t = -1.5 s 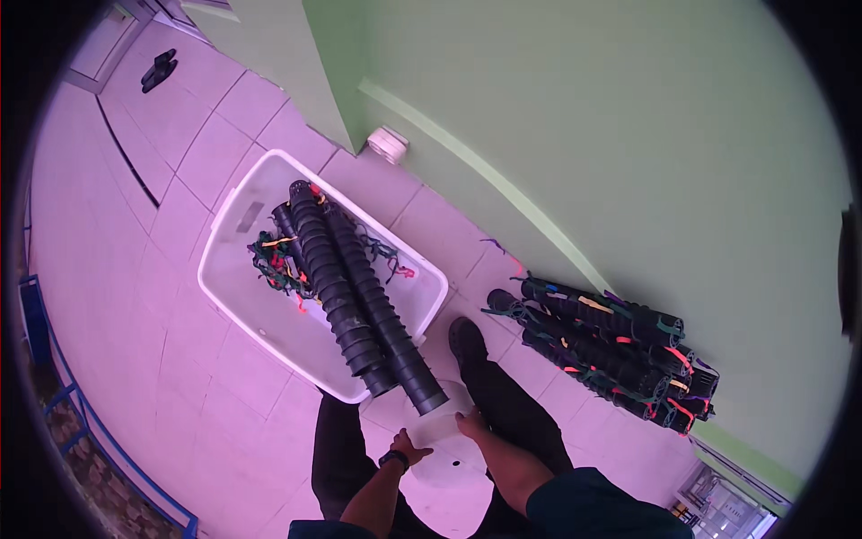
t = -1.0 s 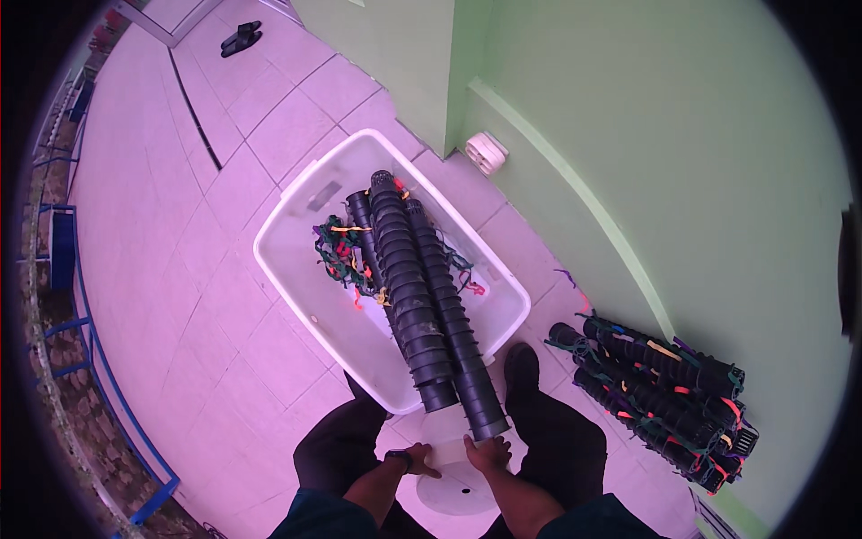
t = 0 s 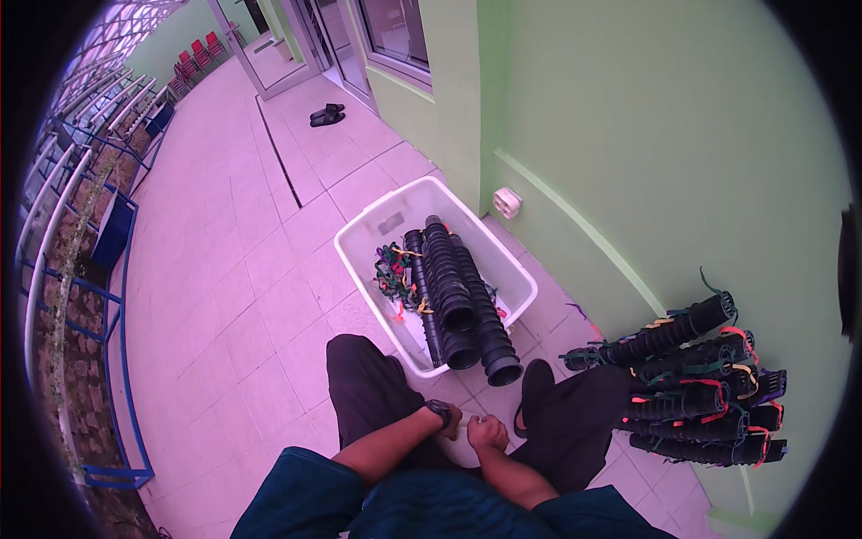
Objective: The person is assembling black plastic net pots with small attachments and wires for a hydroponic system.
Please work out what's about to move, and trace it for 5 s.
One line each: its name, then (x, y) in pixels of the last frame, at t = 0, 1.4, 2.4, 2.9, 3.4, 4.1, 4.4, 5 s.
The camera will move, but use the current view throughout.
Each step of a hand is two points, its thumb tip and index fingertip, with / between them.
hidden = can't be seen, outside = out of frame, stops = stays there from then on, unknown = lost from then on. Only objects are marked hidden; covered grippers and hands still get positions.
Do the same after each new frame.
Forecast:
long stack of black net pots: (483, 313) (491, 238) (475, 375) (490, 379) (490, 387) (492, 391) (485, 383) (485, 383)
black slotted net pot: hidden (440, 109) (477, 375) (493, 379) (498, 395) (507, 281) (457, 255) (363, 224)
black slotted net pot: hidden hidden hidden hidden hidden (459, 278) (409, 251) (339, 220)
left hand: (452, 442)/(447, 424) (445, 304)/(447, 282) (491, 397)/(481, 361) (491, 389)/(483, 362) (490, 391)/(488, 361) (491, 416)/(485, 360) (434, 319)/(423, 313) (346, 232)/(353, 226)
right hand: (476, 417)/(485, 420) (513, 394)/(545, 346) (468, 383)/(483, 360) (468, 382)/(497, 350) (476, 400)/(487, 366) (526, 279)/(542, 260) (474, 252)/(486, 225) (481, 294)/(482, 294)

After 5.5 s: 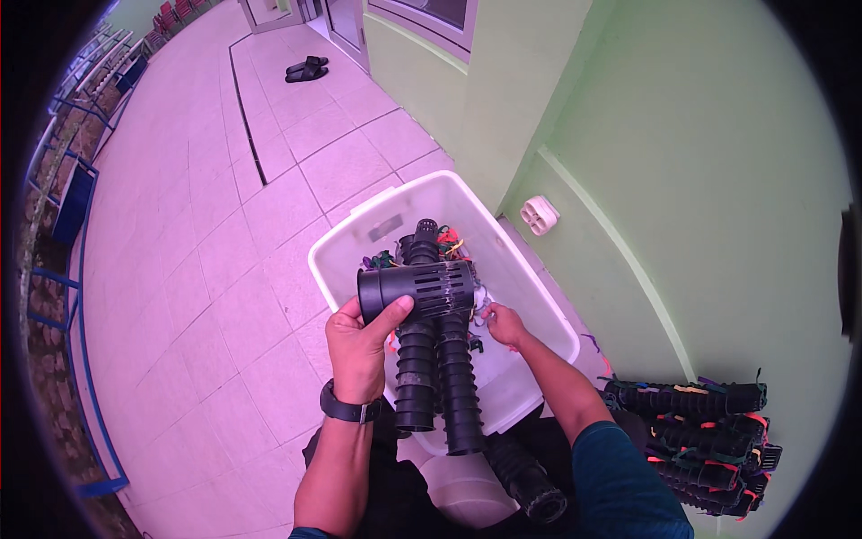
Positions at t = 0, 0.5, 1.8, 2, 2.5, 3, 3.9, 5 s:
black slotted net pot: (423, 290) (496, 331) (537, 306) (499, 304) (480, 407) (445, 391) (455, 400) (485, 313)
black slotted net pot: (373, 294) (474, 357) (590, 391) stops
green fabric wick strip: (482, 318) (530, 394) (566, 368) (541, 379) (523, 341) (513, 324) (533, 344) (549, 301)
left hand: (405, 302)/(394, 287) (465, 317)/(487, 326) (506, 321)/(500, 308) (480, 294)/(488, 285) (522, 341)/(525, 325) (482, 324)/(482, 334) (491, 340)/(496, 352) (471, 322)/(474, 290)
right hand: (488, 322)/(483, 319) (532, 301)/(514, 311) (543, 322)/(570, 280) (527, 328)/(548, 286) (536, 327)/(529, 290) (545, 323)/(539, 321) (538, 331)/(530, 311) (555, 303)/(548, 297)

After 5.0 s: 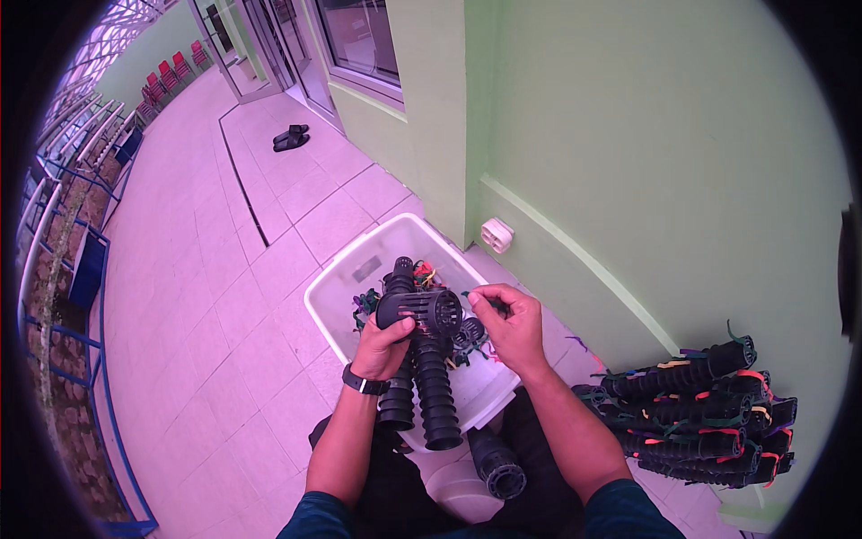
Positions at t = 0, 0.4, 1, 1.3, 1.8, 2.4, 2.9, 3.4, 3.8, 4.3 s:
black slotted net pot: (422, 314) (425, 320) (426, 320) (425, 321) (430, 321) (430, 319) (437, 326) stops
green fabric wick strip: (470, 296) (482, 307) (487, 310) (479, 311) (476, 308) (477, 308) (484, 312) (486, 312) (492, 320) (480, 321)
left hand: (408, 320)/(413, 298) (412, 324)/(419, 304) (416, 330)/(423, 307) (415, 330)/(427, 305) (422, 329)/(429, 304) (419, 325)/(426, 303) (426, 328)/(436, 309) (429, 329)/(437, 307) (434, 336)/(442, 317) (427, 343)/(441, 315)
right hand: (474, 296)/(471, 294) (468, 306)/(469, 301) (469, 308)/(469, 303) (465, 311)/(465, 301) (472, 305)/(472, 288) (474, 306)/(472, 284) (481, 310)/(475, 276) (481, 312)/(478, 271) (487, 316)/(483, 262) (472, 327)/(469, 275)

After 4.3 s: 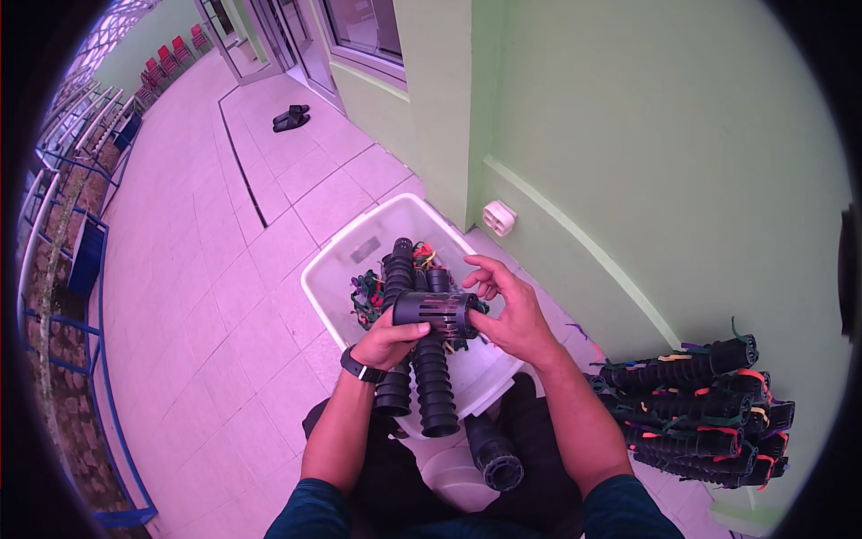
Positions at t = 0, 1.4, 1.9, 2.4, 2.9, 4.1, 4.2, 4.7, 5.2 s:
black slotted net pot: (436, 314) (429, 310) (435, 316) (424, 302) (424, 304) (614, 372) (601, 380) (588, 386) (583, 344)
green fabric wick strip: (481, 306) (465, 305) (478, 305) (472, 309) (455, 322) (608, 369) (596, 378) (590, 381) (584, 334)
left hand: (426, 327)/(441, 298) (407, 302)/(425, 293) (417, 303)/(430, 301) (402, 295)/(418, 286) (404, 296)/(416, 284) (436, 357)/(434, 337) (433, 353)/(430, 332) stops
right hand: (473, 312)/(471, 258) (473, 321)/(471, 315) (488, 302)/(472, 295) (461, 314)/(457, 307) (446, 318)/(442, 319) (613, 373)/(633, 358) (602, 387)/(622, 372) (604, 385)/(609, 376) (584, 354)/(608, 337)

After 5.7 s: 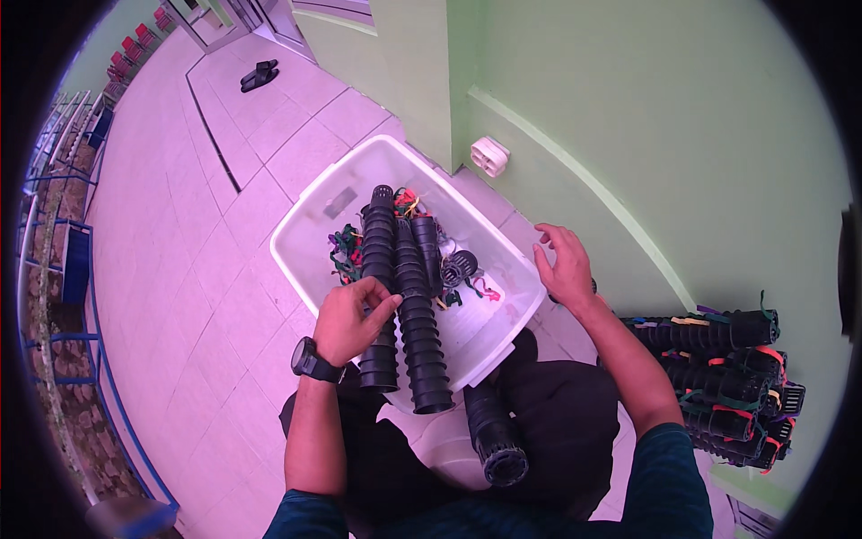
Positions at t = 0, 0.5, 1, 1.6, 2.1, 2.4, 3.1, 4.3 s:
black slotted net pot: (458, 268) (459, 275) (348, 247) (329, 252) (335, 259) (380, 348) (412, 337) (420, 255)
green fabric wick strip: hidden hidden (424, 288) (461, 289) (464, 289) (457, 260) (489, 242) (448, 218)
left hand: (399, 300)/(383, 303) (387, 298)/(380, 278) (340, 241)/(322, 234) (304, 247)/(296, 240) (319, 256)/(311, 239) (400, 276)/(398, 267) (435, 280)/(448, 287) (389, 238)/(412, 241)
right hand: (537, 257)/(541, 234) (466, 269)/(463, 260) (386, 226)/(379, 208) (452, 272)/(457, 268) (467, 283)/(467, 286) (474, 254)/(471, 256) (560, 209)/(548, 196) (453, 221)/(448, 218)

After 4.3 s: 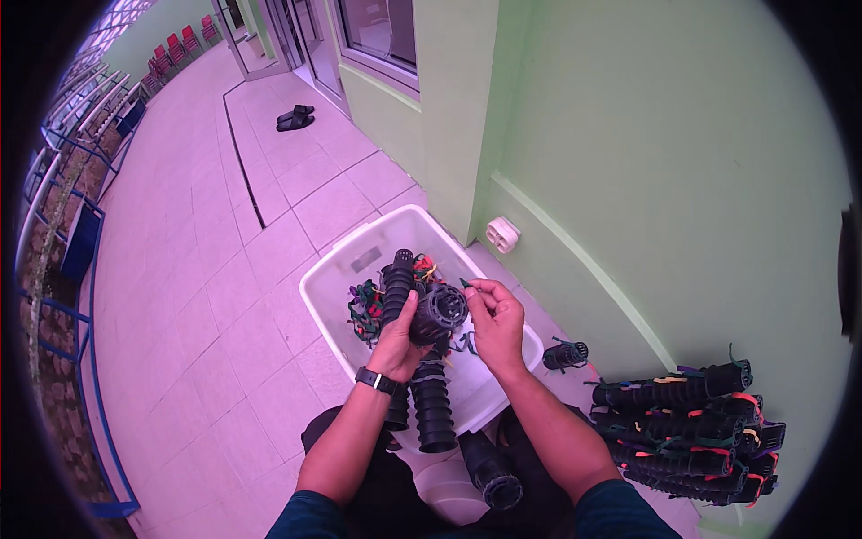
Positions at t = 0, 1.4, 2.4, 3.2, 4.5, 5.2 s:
black slotted net pot: (438, 314) (426, 311) (430, 314) (428, 316) (424, 325) (421, 317)
green fabric wick strip: (466, 286) (477, 302) (479, 303) (478, 301) (460, 323) (474, 322)
left hand: (414, 297)/(431, 302) (422, 323)/(430, 301) (424, 322)/(435, 299) (423, 323)/(431, 299) (411, 323)/(422, 306) (405, 314)/(416, 297)
right hand: (471, 288)/(466, 286) (467, 299)/(470, 298) (473, 305)/(478, 287) (474, 306)/(476, 287) (462, 333)/(459, 326) (458, 324)/(455, 315)

